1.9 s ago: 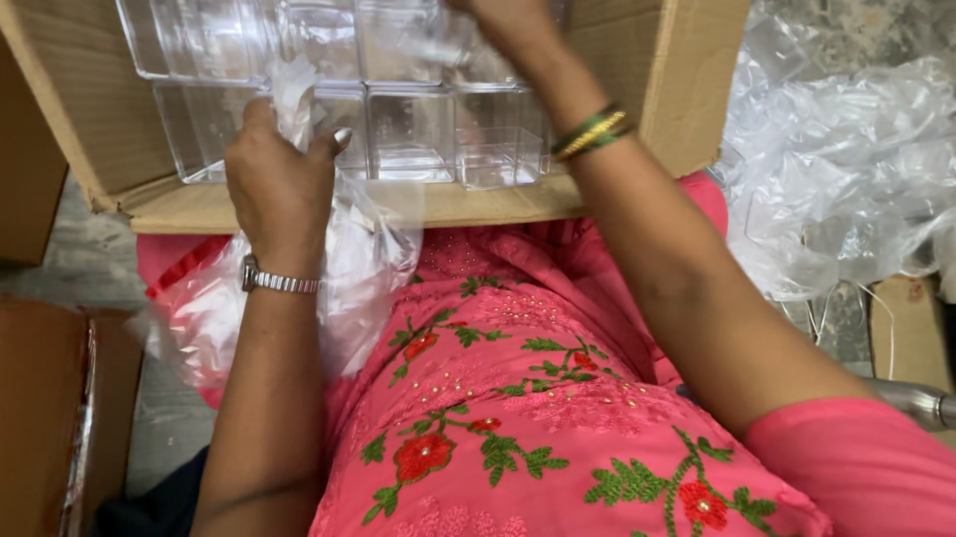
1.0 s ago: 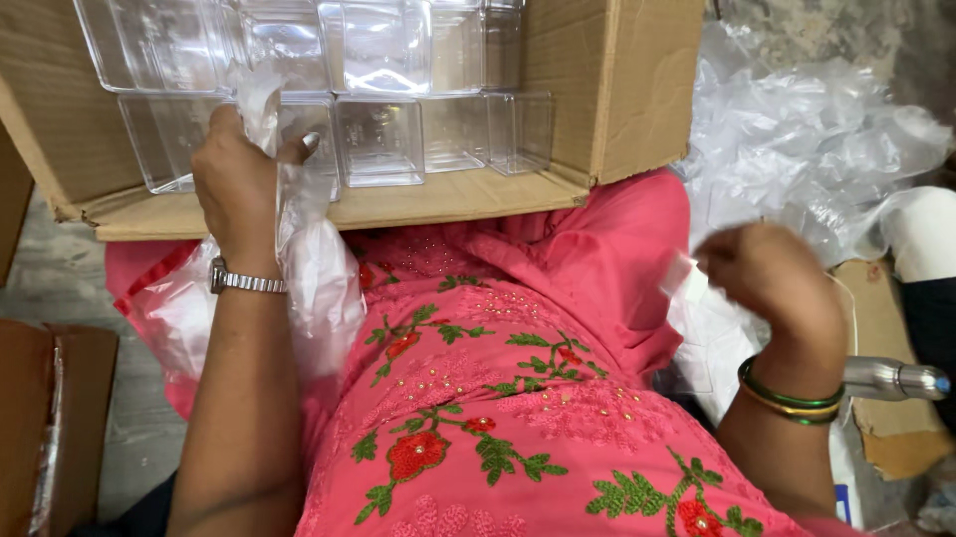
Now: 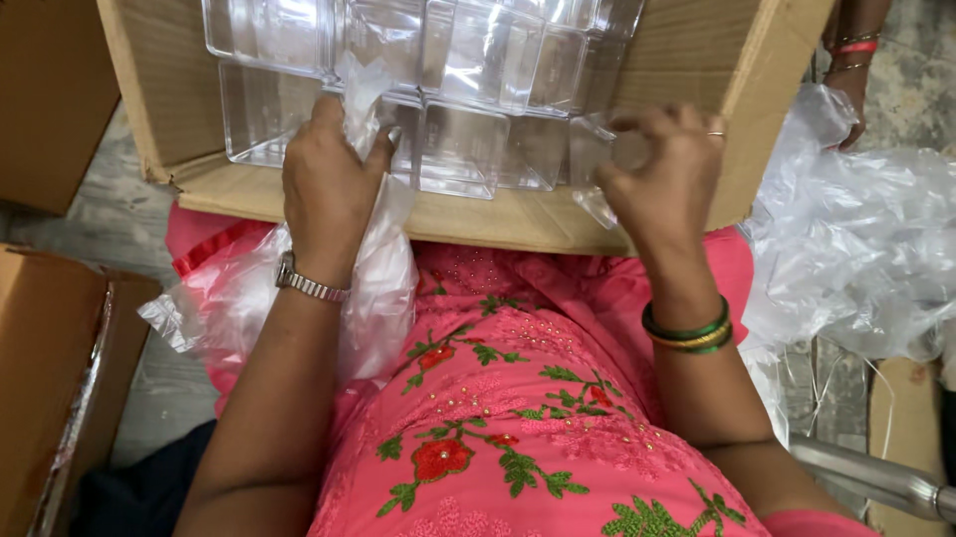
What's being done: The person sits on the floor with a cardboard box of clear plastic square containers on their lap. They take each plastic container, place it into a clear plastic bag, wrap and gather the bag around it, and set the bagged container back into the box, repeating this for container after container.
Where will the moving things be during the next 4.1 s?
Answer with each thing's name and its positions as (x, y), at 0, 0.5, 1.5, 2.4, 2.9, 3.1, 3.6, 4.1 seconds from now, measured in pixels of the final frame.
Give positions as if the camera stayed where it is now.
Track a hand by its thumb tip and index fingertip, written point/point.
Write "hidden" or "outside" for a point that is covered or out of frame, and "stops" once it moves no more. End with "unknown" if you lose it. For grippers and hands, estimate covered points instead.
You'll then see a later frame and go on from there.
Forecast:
bundle of clear plastic bags: (358, 268) (426, 225) (465, 292) (454, 315) (445, 247) (427, 252) (487, 309) (470, 302)
clear square container: hidden hidden hidden (496, 183) (474, 177) (476, 185) (600, 274) (715, 338)
clear plastic bag: hidden hidden (530, 287) (562, 287) (481, 196) (478, 206) (613, 305) (710, 365)
left hand: (387, 134)/(346, 117) (421, 111)/(407, 95) (463, 194)/(453, 177) (462, 249)/(466, 233) (433, 136)/(428, 122) (432, 134)/(430, 131) (534, 243)/(530, 256) (528, 239)/(517, 225)
right hand: (614, 164)/(620, 128) (532, 162)/(533, 136) (558, 231)/(569, 189) (675, 225)/(665, 212) (528, 144)/(511, 130) (542, 150)/(527, 132) (579, 246)/(558, 210) (761, 317)/(755, 270)

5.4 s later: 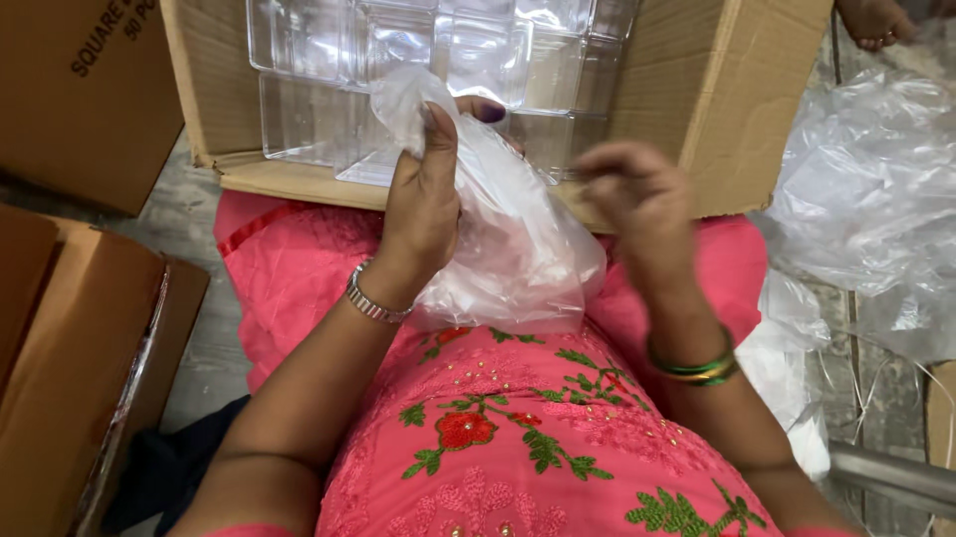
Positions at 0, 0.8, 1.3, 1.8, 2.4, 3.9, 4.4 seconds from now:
bundle of clear plastic bags: (493, 224) (436, 251) (421, 268) (360, 202) (396, 248) (517, 206) (501, 225)
clear square container: (396, 45) (396, 45) (396, 45) (386, 66) (481, 180) hidden hidden
clear plastic bag: hidden (470, 233) (453, 229) (385, 145) (472, 194) (853, 172) (853, 172)
left hand: (428, 103)/(492, 109) (420, 206)/(413, 170) (384, 181)/(394, 183) (310, 83)/(304, 83) (383, 133)/(390, 124) (429, 80)/(479, 66) (516, 170)/(492, 105)
right hand: (600, 184)/(605, 170) (514, 185)/(513, 177) (513, 183)/(498, 215) (420, 99)/(421, 75) (475, 130)/(469, 105) (795, 201)/(815, 211) (549, 137)/(550, 127)

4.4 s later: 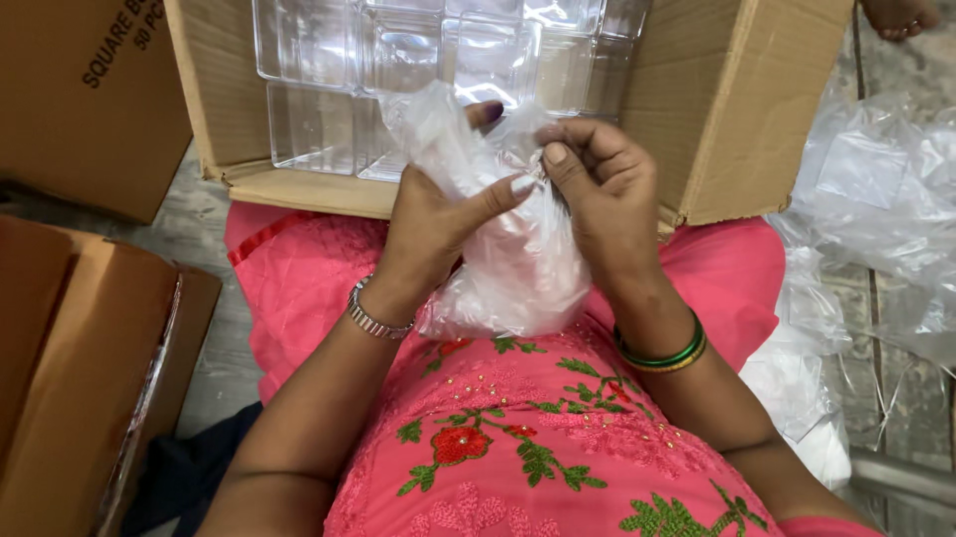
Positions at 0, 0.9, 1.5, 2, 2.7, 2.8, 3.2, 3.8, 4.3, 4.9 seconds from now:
bundle of clear plastic bags: (500, 239) (481, 245) (458, 193) (478, 254) (508, 303) (511, 279) (470, 224) (517, 247) (460, 238) (439, 271)
clear square container: (490, 67) (490, 67) (494, 64) (580, 169) (653, 338) (697, 292) hidden hidden hidden hidden
clear plastic bag: (530, 194) (528, 172) (493, 96) (560, 208) (639, 350) (687, 299) (887, 279) hidden hidden hidden
clear plastic bag: hidden hidden hidden hidden hidden hidden (401, 295) (450, 317) (429, 280) (405, 319)
left hand: (515, 184)/(490, 118) (465, 133)/(487, 132) (453, 27)/(444, 45) (509, 129)/(512, 130) (578, 228)/(579, 230) (558, 193)/(565, 193) (387, 70)/(456, 65) (474, 130)/(532, 109) (473, 165)/(454, 131) (412, 200)/(423, 215)
right hand: (549, 148)/(551, 138) (606, 74)/(584, 88) (544, 44)/(532, 36) (592, 116)/(551, 101) (666, 304)/(614, 272) (763, 274)/(719, 232) (874, 288)/(854, 296) (583, 208)/(585, 202) (559, 171)/(552, 145) (509, 185)/(499, 211)

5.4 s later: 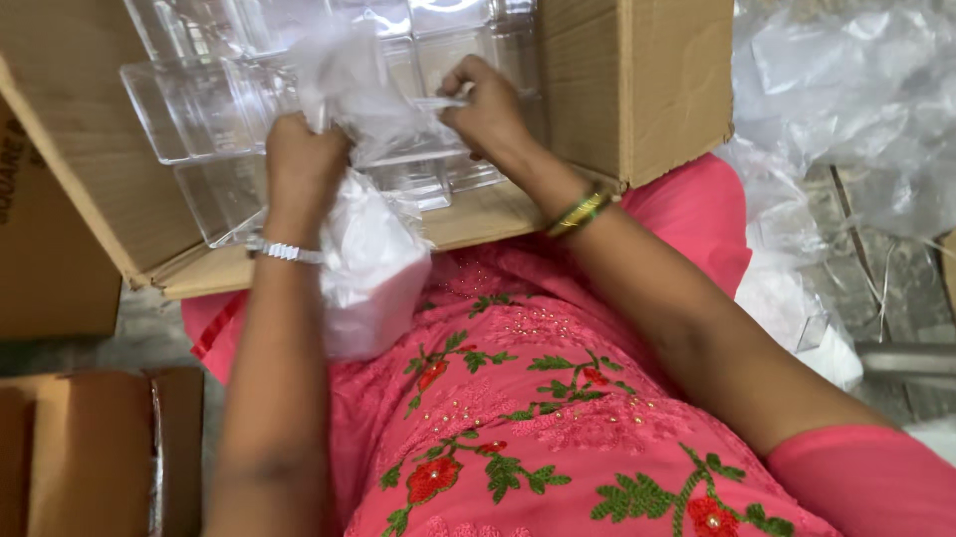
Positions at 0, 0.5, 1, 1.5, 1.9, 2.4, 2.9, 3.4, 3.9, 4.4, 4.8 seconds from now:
bundle of clear plastic bags: (366, 254) (378, 259) (423, 261) (428, 307) (459, 267) (463, 258) (463, 263) (399, 258) (400, 297) (334, 281) (337, 273)
clear square container: (406, 172) (414, 169) (474, 166) (558, 276) (830, 104) hidden hidden hidden hidden hidden hidden
clear plastic bag: (366, 90) (395, 119) (501, 137) (542, 298) (820, 96) (874, 157) hidden hidden hidden hidden hidden
clear plastic bag: hidden hidden hidden hidden hidden hidden hidden (432, 219) (437, 274) (401, 250) (324, 167)
left hand: (336, 126)/(330, 134) (358, 134)/(348, 136) (399, 137)/(399, 136) (450, 181)/(454, 178) (454, 188)/(438, 165) (389, 165)/(431, 129) (390, 161)/(439, 126) (376, 195)/(359, 184) (367, 240)/(359, 230) (269, 221)/(269, 187) (280, 158)/(262, 161)
right hand: (445, 115)/(449, 89) (462, 146)/(431, 120) (500, 141)/(484, 100) (529, 250)/(478, 235) (909, 119)/(881, 84) (802, 173)/(820, 193) (490, 190)/(490, 184) (467, 155)/(463, 145) (472, 195)/(463, 198) (463, 85)/(461, 89) (373, 149)/(355, 126)

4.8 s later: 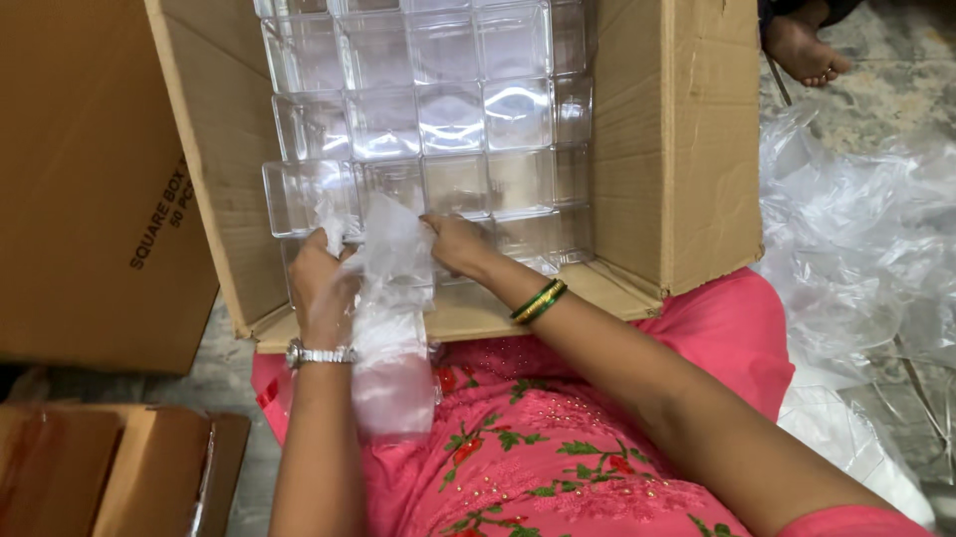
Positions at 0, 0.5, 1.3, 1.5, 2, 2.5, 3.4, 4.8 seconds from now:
bundle of clear plastic bags: (388, 351) (383, 355) (494, 409) (506, 367) (351, 321) (355, 312) (333, 334) (469, 328)
clear square container: (391, 261) (415, 256) (650, 406) (809, 240) hidden hidden hidden hidden
clear plastic bag: (391, 254) (369, 247) (648, 401) (807, 233) (900, 273) (889, 254) hidden hidden
clear square container: (311, 197) (311, 197) (311, 197) (311, 197) (319, 188) (321, 182) (334, 244) hidden
left hand: (359, 245)/(343, 245) (363, 243)/(361, 230) (542, 292)/(531, 303) (503, 264)/(492, 265) (366, 206)/(272, 199) (369, 205)/(286, 202) (343, 245)/(305, 243) (470, 235)/(449, 213)
right hand: (435, 241)/(422, 221) (464, 238)/(443, 206) (673, 352)/(610, 348) (851, 239)/(791, 220) (936, 263)/(922, 286) (877, 257)/(919, 263) (574, 253)/(577, 219) (589, 215)/(540, 227)

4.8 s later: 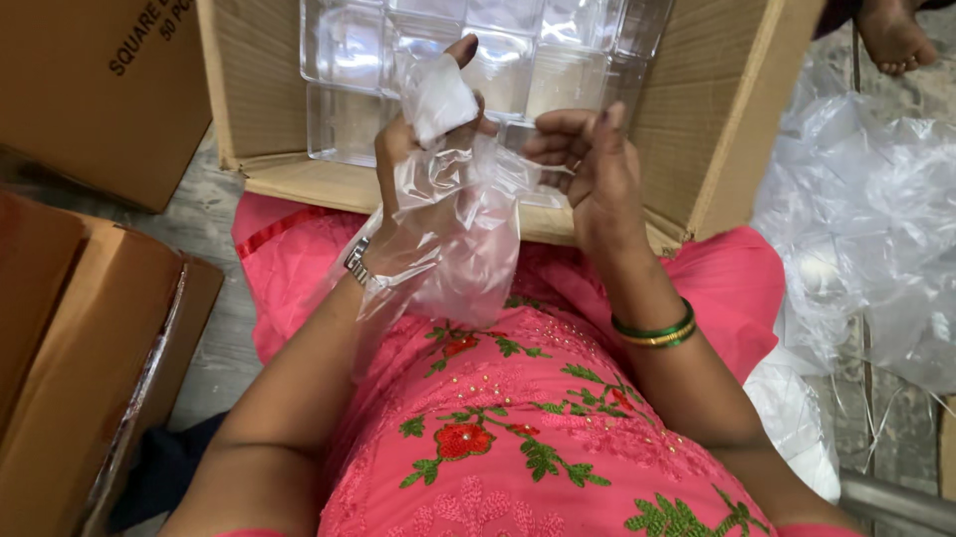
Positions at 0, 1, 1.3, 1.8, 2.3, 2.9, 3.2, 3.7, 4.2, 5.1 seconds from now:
bundle of clear plastic bags: (456, 209) (463, 238) (450, 240) (441, 288) (427, 220) (447, 235) (481, 282) (457, 292) (482, 259) (447, 232)
clear square container: hidden (549, 156) (549, 156) (549, 156) (523, 169) (561, 179) (611, 237) (594, 347) (823, 308) hidden
clear plastic bag: (418, 246) (515, 219) (518, 223) (487, 279) (510, 171) (533, 176) (573, 255) (574, 351) (826, 308) hidden
left hand: (479, 103)/(462, 78) (499, 176)/(477, 150) (485, 180)/(467, 149) (450, 173)/(465, 178) (489, 120)/(471, 123) (512, 147)/(513, 158) (558, 201)/(565, 197) (540, 238)/(550, 232) (510, 178)/(495, 170) (466, 164)/(446, 137)
right hand: (610, 122)/(554, 129) (576, 168)/(590, 158) (625, 166)/(613, 155) (619, 224)/(592, 245) (555, 146)/(552, 97) (603, 163)/(601, 126) (607, 188)/(594, 148) (591, 292)/(560, 252) (872, 319)/(877, 334) (551, 164)/(566, 155)

